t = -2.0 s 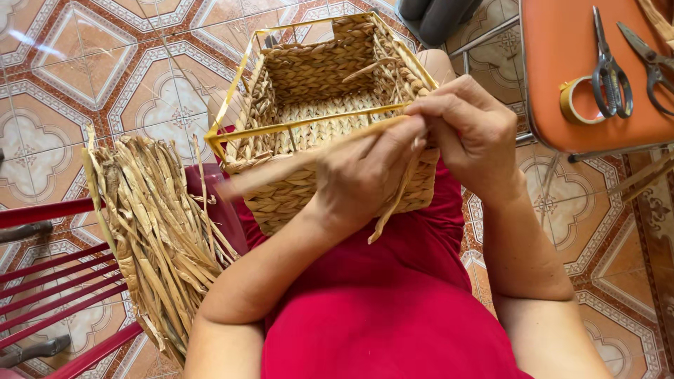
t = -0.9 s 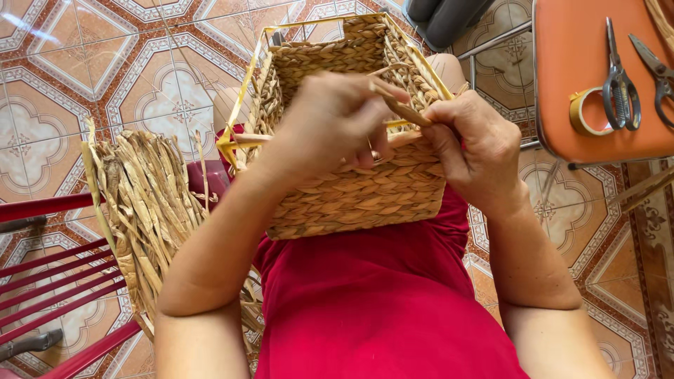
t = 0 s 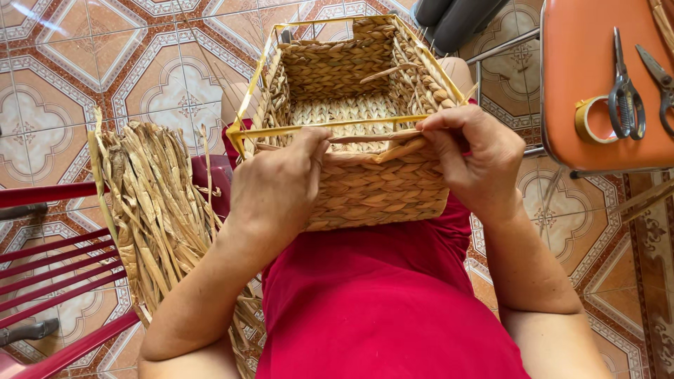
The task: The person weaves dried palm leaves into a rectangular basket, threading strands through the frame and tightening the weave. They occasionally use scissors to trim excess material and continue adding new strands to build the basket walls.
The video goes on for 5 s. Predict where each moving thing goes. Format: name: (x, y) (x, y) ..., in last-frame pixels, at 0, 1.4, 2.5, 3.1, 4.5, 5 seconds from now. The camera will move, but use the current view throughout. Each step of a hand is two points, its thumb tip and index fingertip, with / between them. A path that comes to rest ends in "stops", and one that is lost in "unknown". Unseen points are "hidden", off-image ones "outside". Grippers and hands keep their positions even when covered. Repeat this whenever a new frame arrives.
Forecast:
woven rectangular basket with yellow frame: (348, 126) (340, 123) (344, 116) stops
short dried palm strand: (398, 151) (405, 156) (420, 123) (383, 151) (481, 122) (386, 154)
flat dried palm strand: (353, 139) (325, 112) hidden hidden hidden hidden
left hand: (343, 152)/(333, 138) (390, 168)/(382, 153) (396, 140)/(399, 115) (363, 142)/(350, 125) (367, 140)/(373, 133) (375, 145)/(374, 121)
right hand: (427, 123)/(431, 119) (407, 132)/(410, 121) (404, 112)/(390, 113) (372, 112)/(364, 109) (457, 128)/(460, 114) (409, 198)/(399, 187)

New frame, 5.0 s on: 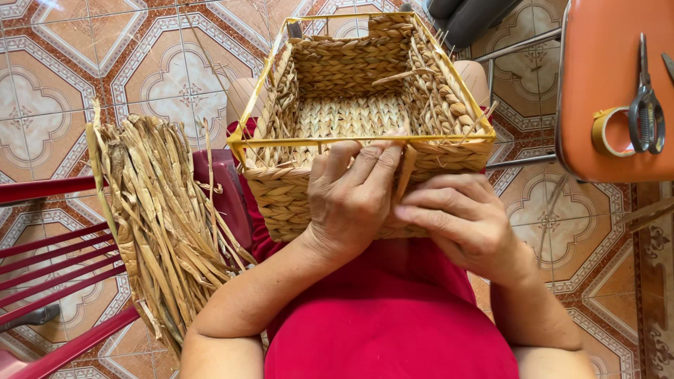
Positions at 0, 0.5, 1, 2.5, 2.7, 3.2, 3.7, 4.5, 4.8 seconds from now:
short dried palm strand: (405, 174) (458, 206) (438, 213) (393, 202) (399, 202) (403, 202) (399, 209) (404, 211) (401, 215)
left hand: (394, 162)/(395, 138) (390, 159)/(396, 135) (411, 167)/(419, 142) (417, 147)/(418, 129) (420, 143)/(427, 122) (435, 145)/(436, 135) (432, 154)/(428, 155) (427, 151)/(423, 139) (411, 150)/(416, 134)
right hand: (428, 221)/(418, 209) (416, 136)/(395, 125) (449, 130)/(432, 113) (466, 125)/(446, 116) (465, 123)/(449, 114) (478, 124)/(454, 123) (477, 163)/(464, 138) (514, 143)/(527, 121) (444, 177)/(446, 152)

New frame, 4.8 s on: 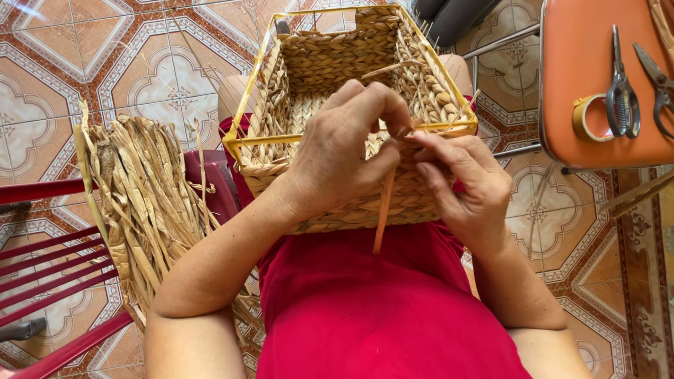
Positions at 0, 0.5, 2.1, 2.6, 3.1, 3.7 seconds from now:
short dried palm strand: (385, 200) (389, 196) (371, 192) stops
flat dried palm strand: (405, 137) (413, 161) hidden hidden hidden hidden
long thin dried palm strand: hidden hidden hidden (75, 198) outside (389, 230)
left hand: (392, 138)/(395, 122) (381, 153)/(392, 138) (118, 183)/(118, 178) (79, 203)/(80, 205) outside (333, 241)/(331, 226)
right hand: (424, 164)/(424, 139) (418, 163)/(420, 152) unknown

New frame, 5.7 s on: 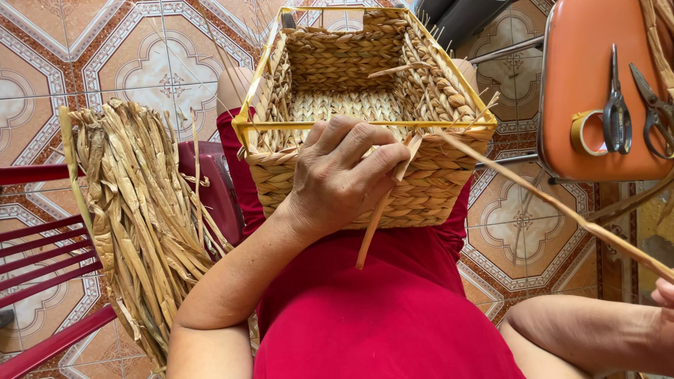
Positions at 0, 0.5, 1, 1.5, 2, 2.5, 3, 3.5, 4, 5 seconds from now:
woven rectangular basket with yellow frame: (360, 121) (361, 121) (357, 121) (360, 122) (359, 122) (362, 122) (367, 125) (372, 115) (380, 114) (394, 116)
short dried palm strand: (377, 216) (377, 216) (383, 201) (383, 201) (383, 201) (383, 201) (383, 201) (395, 211) (458, 187) (495, 134)
flat dried palm strand: (409, 156) (409, 156) (434, 146) (442, 146) (439, 133) (443, 142) (450, 139) (450, 139) hidden hidden
long thin dried palm strand: (553, 202) (538, 195) (505, 190) (501, 190) (512, 178) (507, 165) (511, 191) (535, 176) (560, 173) (484, 238)
left hand: (401, 162)/(402, 152) (404, 160)/(403, 153) (376, 114)/(391, 98) (369, 122)/(373, 119) (361, 124)/(365, 129) (310, 138)/(298, 146) (461, 255)/(461, 254) (394, 166)/(417, 144) (424, 134)/(438, 121) (457, 134)/(473, 125)
right hand: (671, 284)/(663, 294) (634, 245)/(628, 231) (456, 148)/(456, 137) (455, 140)/(471, 142) (461, 140)/(474, 138) (471, 146)/(483, 147) (447, 211)/(445, 182) (469, 164)/(486, 128) (520, 161)/(524, 141) (499, 130)/(516, 124)

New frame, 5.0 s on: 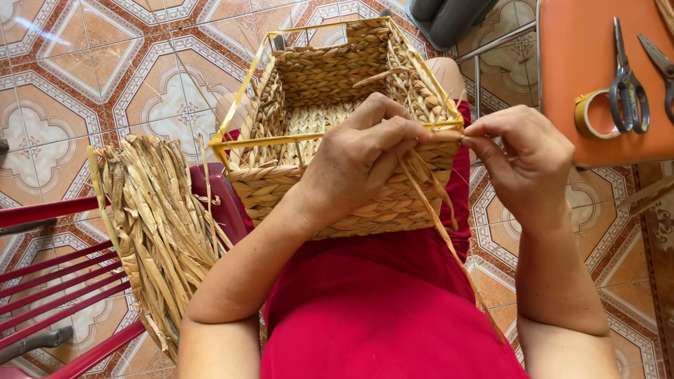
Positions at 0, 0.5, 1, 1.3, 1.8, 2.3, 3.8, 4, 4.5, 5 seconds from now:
short dried palm strand: (453, 135) (479, 138) (480, 138) (480, 139) (466, 166) (452, 193) (456, 162) (451, 161) (457, 156) hidden
long thin dried palm strand: (448, 240) (412, 169) (477, 166) (512, 199) (559, 158) (606, 99) (485, 180) (480, 184) (474, 184) (478, 180)
left hand: (413, 139)/(424, 129) (404, 131)/(402, 124) (424, 152)/(428, 143) (429, 145)/(423, 139) (428, 132)/(423, 119) (433, 140)/(445, 124) (429, 169)/(441, 156) (429, 169)/(442, 156) (432, 174)/(444, 154) (446, 185)/(436, 168)
right hand: (461, 129)/(475, 122) (403, 174)/(420, 149) (452, 165)/(445, 149) (528, 160)/(504, 148) (435, 163)/(444, 155) (469, 136)/(472, 133) (454, 143)/(470, 142) (448, 142)/(459, 137) (459, 134)/(454, 127) (458, 139)/(448, 130)

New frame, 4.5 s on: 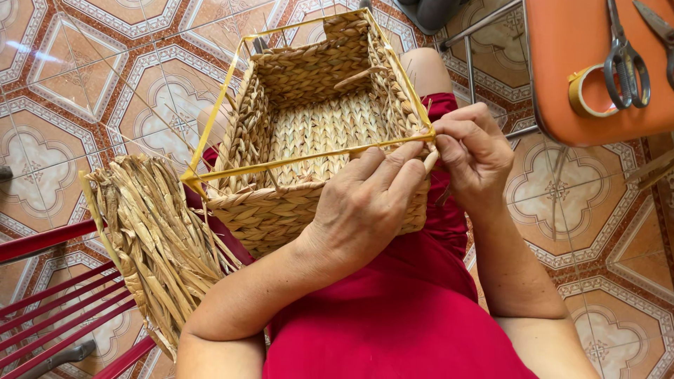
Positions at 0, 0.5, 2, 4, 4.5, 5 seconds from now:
woven rectangular basket with yellow frame: (316, 137) (318, 135) (320, 138) (302, 149) (290, 157) (290, 157)
short dried palm strand: (431, 161) hidden (449, 115) (446, 109) stops
long thin dried palm strand: (444, 195) (453, 186) (505, 180) (487, 184) (424, 145) (429, 159)
gray-handled scissors: (621, 55) (621, 55) (621, 55) outside (513, 210) (481, 219)
left hand: (410, 179)/(419, 158) (426, 189)/(414, 172) (402, 131)/(403, 115) (297, 186)/(295, 179) (434, 251)/(416, 178) (443, 258)/(439, 195)
right hand: (438, 132)/(433, 125) (439, 136)/(429, 127) (487, 104)/(484, 101) outside (527, 239)/(538, 212) (496, 218)/(487, 159)

